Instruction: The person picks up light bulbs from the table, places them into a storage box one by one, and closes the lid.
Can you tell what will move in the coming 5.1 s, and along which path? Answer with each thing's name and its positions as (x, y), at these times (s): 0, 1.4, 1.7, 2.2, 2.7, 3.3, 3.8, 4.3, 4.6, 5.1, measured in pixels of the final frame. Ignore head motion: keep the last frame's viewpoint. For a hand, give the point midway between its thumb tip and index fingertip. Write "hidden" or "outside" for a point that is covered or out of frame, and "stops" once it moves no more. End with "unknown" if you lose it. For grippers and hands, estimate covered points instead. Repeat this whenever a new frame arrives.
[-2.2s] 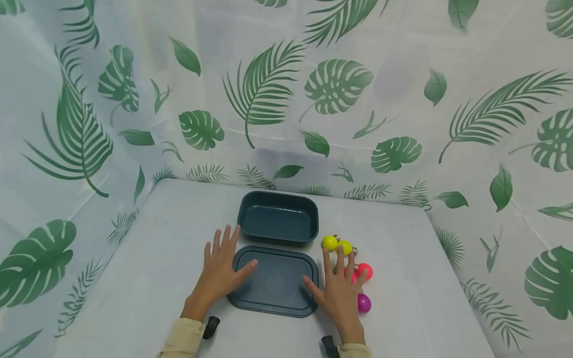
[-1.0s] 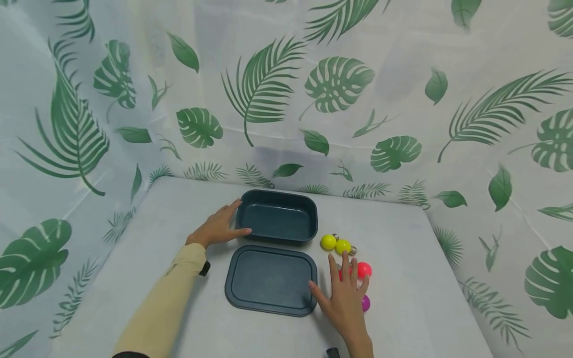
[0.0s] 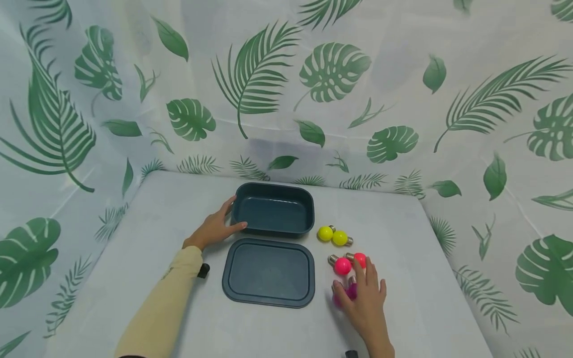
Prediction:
purple light bulb: (353, 289) (356, 288) (358, 287) (365, 277) (350, 245) (308, 209) (277, 190) (259, 187) (254, 193) (252, 198)
right hand: (353, 271) (362, 285) (364, 284) (371, 274) (356, 245) (316, 210) (283, 189) (267, 189) (263, 193) (261, 197)

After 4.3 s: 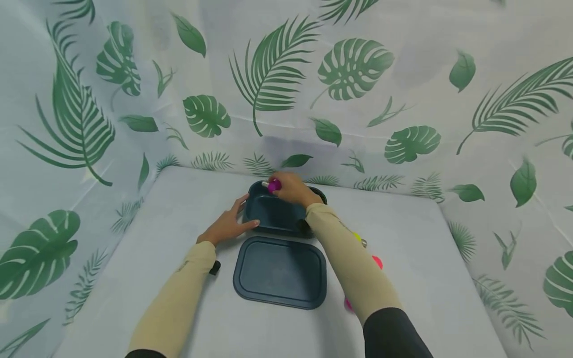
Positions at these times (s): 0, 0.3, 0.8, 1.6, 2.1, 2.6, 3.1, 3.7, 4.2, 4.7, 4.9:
purple light bulb: (273, 186) (268, 192) (265, 196) (263, 197) stops
right hand: (280, 187) (276, 192) (274, 196) (273, 195) (273, 191) (289, 191) (325, 213) (349, 245) (361, 280) (363, 299) (363, 299)

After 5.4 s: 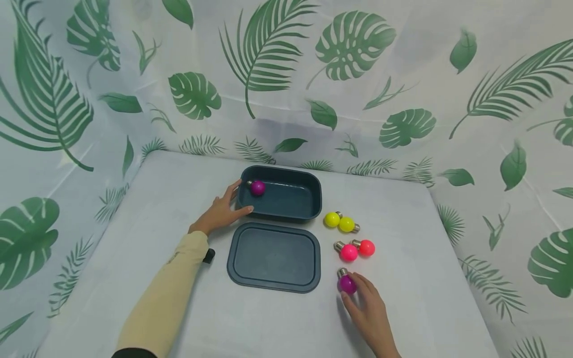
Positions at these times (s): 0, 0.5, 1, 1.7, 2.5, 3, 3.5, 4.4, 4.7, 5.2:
purple light bulb: (346, 282) (344, 282) (346, 274) (331, 240) (312, 190) (290, 167) (267, 171) (255, 193) (257, 195) (255, 197)
right hand: (353, 281) (349, 281) (350, 273) (337, 240) (319, 189) (296, 166) (274, 172) (261, 194) stops

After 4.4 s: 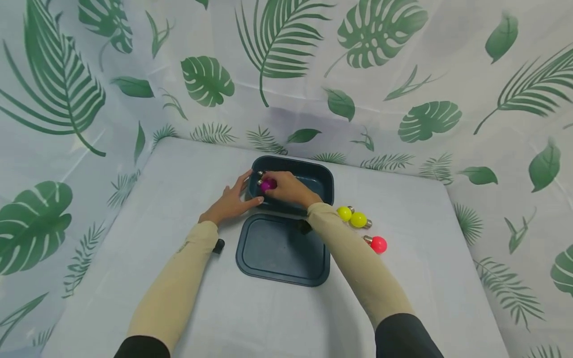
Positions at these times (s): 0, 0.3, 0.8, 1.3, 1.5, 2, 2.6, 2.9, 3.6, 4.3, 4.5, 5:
right hand: (273, 187) (275, 189) (274, 191) (274, 191) (275, 191) (289, 184) (331, 188) (351, 198) (379, 226) (386, 242) stops

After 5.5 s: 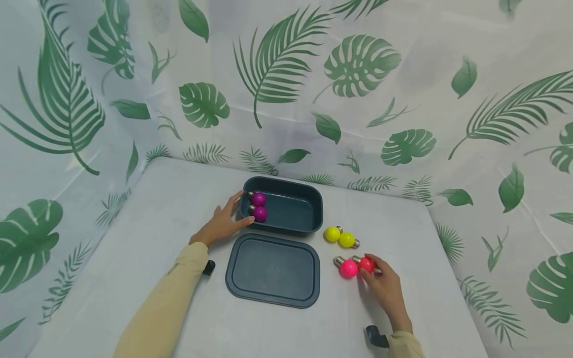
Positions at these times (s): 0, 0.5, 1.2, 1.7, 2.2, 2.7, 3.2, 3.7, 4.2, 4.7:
coral-red light bulb: (365, 264) (366, 264) (370, 264) (373, 250) (354, 226) (329, 202) (301, 189) (286, 175) (285, 176) (279, 190)
right hand: (371, 262) (373, 262) (377, 262) (379, 247) (361, 224) (335, 200) (309, 187) (295, 172) (295, 174) (289, 188)

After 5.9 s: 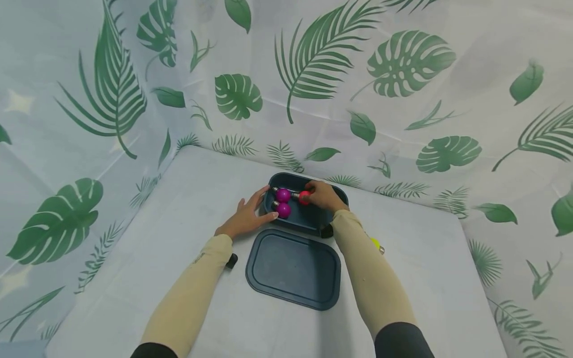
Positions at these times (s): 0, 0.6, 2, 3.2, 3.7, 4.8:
right hand: (313, 192) (321, 186) (377, 220) (380, 268) stops

